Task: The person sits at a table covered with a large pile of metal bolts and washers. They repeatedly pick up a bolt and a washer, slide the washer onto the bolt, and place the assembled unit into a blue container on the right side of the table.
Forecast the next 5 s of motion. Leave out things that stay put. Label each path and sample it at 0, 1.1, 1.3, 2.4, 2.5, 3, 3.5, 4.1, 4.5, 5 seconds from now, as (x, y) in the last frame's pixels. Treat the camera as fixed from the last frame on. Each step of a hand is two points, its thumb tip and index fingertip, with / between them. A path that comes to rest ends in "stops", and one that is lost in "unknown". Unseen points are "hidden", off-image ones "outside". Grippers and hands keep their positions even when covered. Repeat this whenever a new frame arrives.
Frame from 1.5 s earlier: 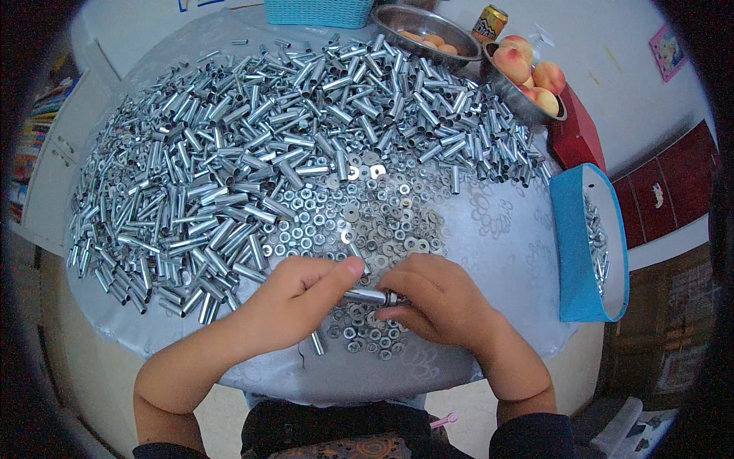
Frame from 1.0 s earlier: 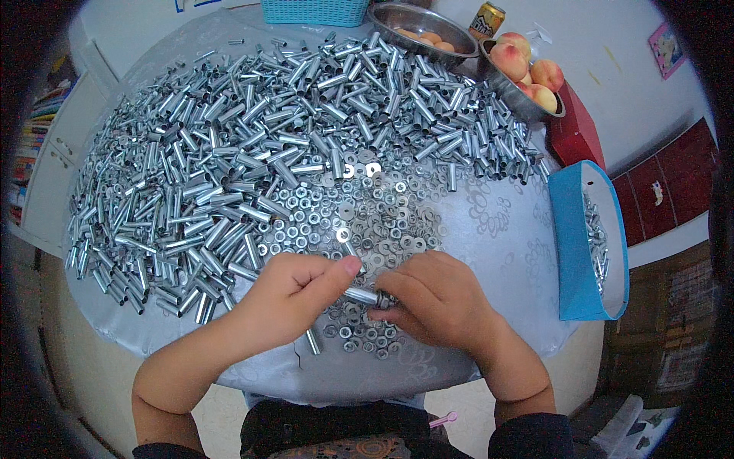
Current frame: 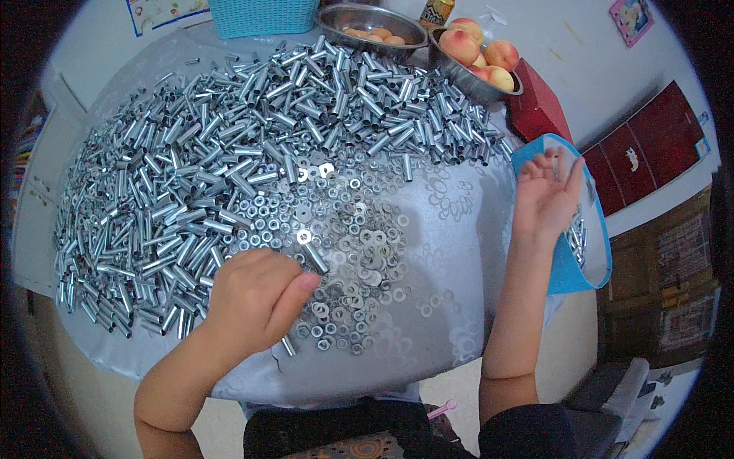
steel bolt: hidden (260, 326) (260, 326) (288, 278) (292, 290) (322, 243) (314, 250) (303, 242) (307, 250) (319, 249)
steel tube sleeve: (315, 258) (315, 258) (324, 266) (333, 276) (329, 279) (332, 259) (335, 242) (328, 259) (331, 260) (342, 253)
left hand: (314, 281)/(293, 288) (227, 248)/(241, 223) (221, 243)/(239, 221) (285, 291)/(269, 292) (290, 282)/(275, 283) (298, 257)/(288, 247) (314, 260)/(308, 246) (311, 260)/(305, 242) (314, 262)/(315, 235) (306, 258)/(318, 220)
right hand: (578, 159)/(556, 146) (342, 301)/(327, 276) (349, 291)/(342, 274) (346, 288)/(329, 269) (341, 295)/(323, 272) (363, 250)/(351, 231) (356, 251)/(341, 233) (343, 273)/(334, 249) (342, 273)/(335, 249) (346, 268)/(344, 241)

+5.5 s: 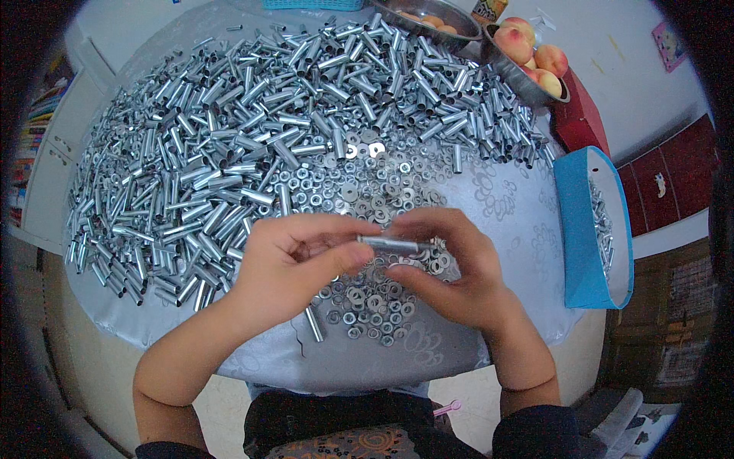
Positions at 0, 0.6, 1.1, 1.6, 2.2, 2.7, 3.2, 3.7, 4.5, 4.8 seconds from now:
steel bolt: (388, 243) (360, 198) (360, 203) (371, 221) (384, 237) (364, 206) (373, 214) (377, 226) (374, 223) (375, 215)
steel tube sleeve: (393, 244) (360, 198) (359, 203) (371, 221) (380, 236) (359, 206) (369, 214) (374, 226) (371, 223) (370, 215)
flat steel washer: hidden hidden (363, 242) (409, 225) (404, 239) (385, 205) (393, 213) (397, 226) (395, 216) (394, 213)
small spring washer: hidden hidden hidden hidden hidden hidden (369, 249) (416, 222) (405, 215) (400, 212)
left hand: (362, 255)/(370, 231) (330, 207)/(338, 188) (331, 209)/(339, 191) (345, 225)/(354, 211) (356, 232)/(366, 226) (324, 204)/(352, 198) (335, 213)/(360, 206) (345, 226)/(361, 220) (342, 221)/(363, 221) (334, 214)/(359, 212)
right hand: (393, 268)/(399, 224) (375, 304)/(357, 284) (394, 268)/(383, 245) (412, 243)/(410, 211) (404, 261)/(405, 216) (375, 272)/(371, 253) (383, 261)/(379, 248) (420, 234)/(423, 213) (394, 264)/(386, 215) (397, 266)/(407, 196)

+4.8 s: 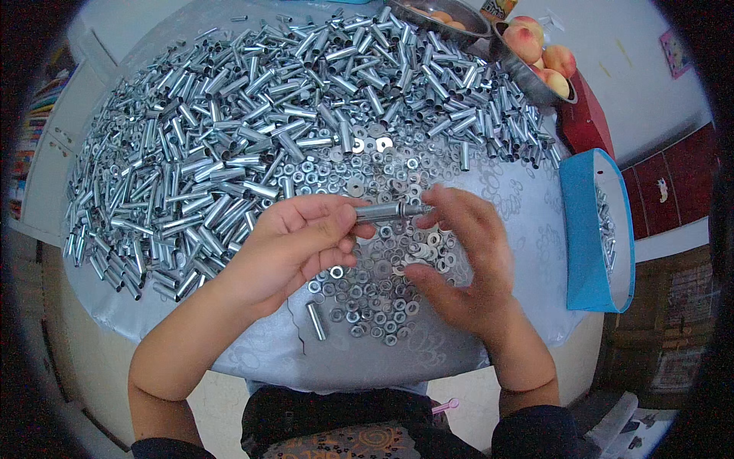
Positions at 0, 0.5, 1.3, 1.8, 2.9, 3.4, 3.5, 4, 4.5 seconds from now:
steel bolt: (382, 212) (384, 213) (386, 223) (387, 231) (393, 248) (396, 256) stops
steel tube sleeve: (377, 212) (379, 213) (383, 223) (385, 231) (391, 248) (394, 255) stops
flat steel washer: (401, 210) (404, 211) (408, 223) (410, 231) (415, 253) (418, 261) stops
small spring washer: (408, 210) (408, 211) (412, 223) (413, 231) (420, 254) hidden hidden hidden hidden
steel hex nut: hidden hidden (422, 225) (421, 232) (425, 256) (424, 261) stops
left hand: (340, 210)/(365, 208) (339, 208)/(364, 208) (350, 220)/(368, 215) (359, 228)/(370, 220) (366, 245)/(375, 237) unknown
right hand: (404, 265)/(418, 194) (392, 249)/(388, 229) (417, 238)/(421, 210) (407, 246)/(413, 210) (399, 289)/(418, 250) (404, 282)/(416, 249) (406, 281)/(417, 251) (403, 279)/(417, 247) (403, 281)/(417, 256)

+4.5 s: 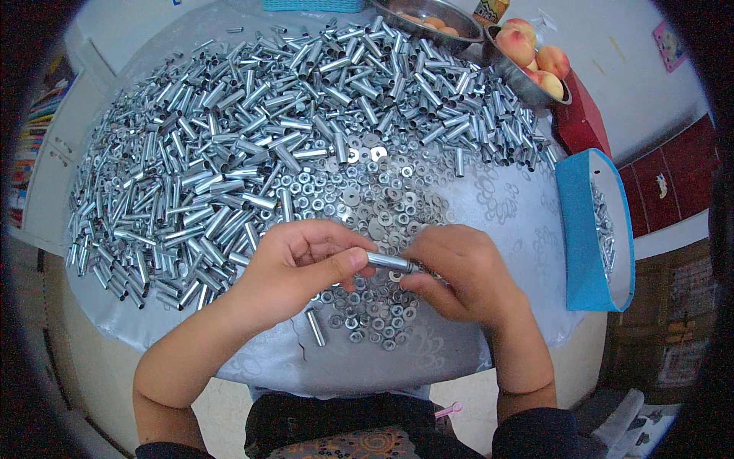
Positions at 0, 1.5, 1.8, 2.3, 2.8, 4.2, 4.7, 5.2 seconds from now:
left hand: (358, 255)/(368, 249) (352, 257)/(358, 215) (304, 213)/(305, 179) (266, 210)/(279, 179) (270, 212)/(284, 188) (261, 183)/(264, 162) (253, 180)/(248, 170) (287, 187)/(277, 181)
right hand: (398, 287)/(412, 261) (580, 151)/(551, 145) (529, 161)/(508, 165) (439, 202)/(432, 205) (361, 331)/(334, 323) (373, 318)/(345, 306) (377, 317)/(350, 305) (375, 308)/(350, 296)

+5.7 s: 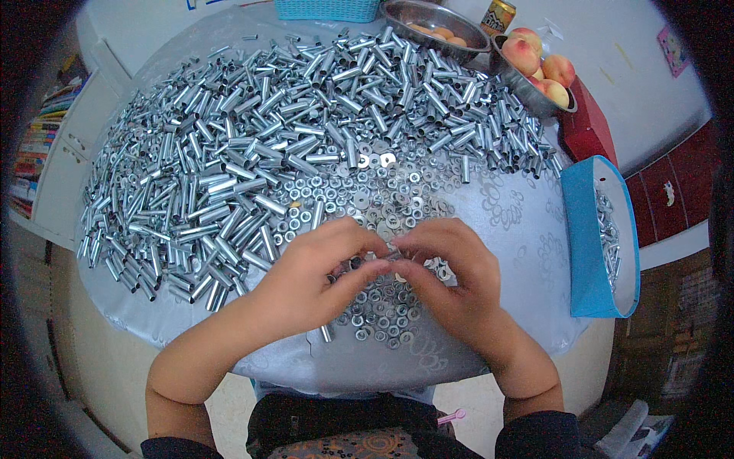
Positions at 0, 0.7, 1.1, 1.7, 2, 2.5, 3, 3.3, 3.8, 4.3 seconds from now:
steel bolt with sleeve: (388, 257) (395, 277) (375, 265) (371, 262) (375, 239) (364, 214) (364, 221) stops
left hand: (382, 272)/(378, 254) (401, 300)/(409, 284) (387, 281)/(399, 254) (379, 282)/(392, 259) (357, 236)/(368, 223) (337, 210)/(356, 218) (334, 206)/(356, 221) (336, 206)/(355, 227) (338, 210)/(357, 227) (340, 210)/(359, 230)
right hand: (398, 267)/(400, 245) (415, 273)/(421, 251) (407, 270)/(408, 250) (436, 234)/(434, 220) (441, 255)/(432, 241) (430, 290)/(407, 270) (386, 321)/(368, 307) (379, 319)/(363, 303) (412, 275)/(404, 250) (409, 271)/(400, 246)

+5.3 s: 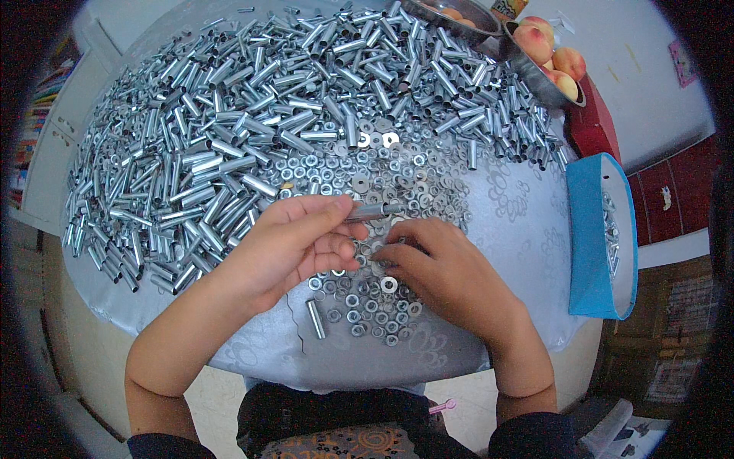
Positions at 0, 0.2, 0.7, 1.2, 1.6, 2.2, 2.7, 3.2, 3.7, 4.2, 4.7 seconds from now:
steel bolt with sleeve: (369, 211) (369, 212) (374, 221) (380, 231) (384, 247) (388, 253) (365, 216) (371, 220) stops
flat steel washer: hidden hidden (410, 243) (429, 239) (422, 245) (406, 255) (379, 215) (384, 220) stops
left hand: (339, 197)/(358, 216) (337, 197)/(357, 214) (343, 208)/(360, 220) (353, 216)/(367, 233) (360, 229)/(376, 245) (364, 236)/(382, 250) (336, 202)/(354, 219) stops
right hand: (399, 276)/(390, 258) (397, 276)/(388, 256) (420, 258)/(414, 234) (437, 258)/(437, 225) (431, 266)/(432, 231) (420, 275)/(418, 244) (410, 270)/(409, 252) (424, 254)/(421, 233) (424, 251)/(424, 233) (405, 271)/(400, 253) (409, 274)/(398, 255)

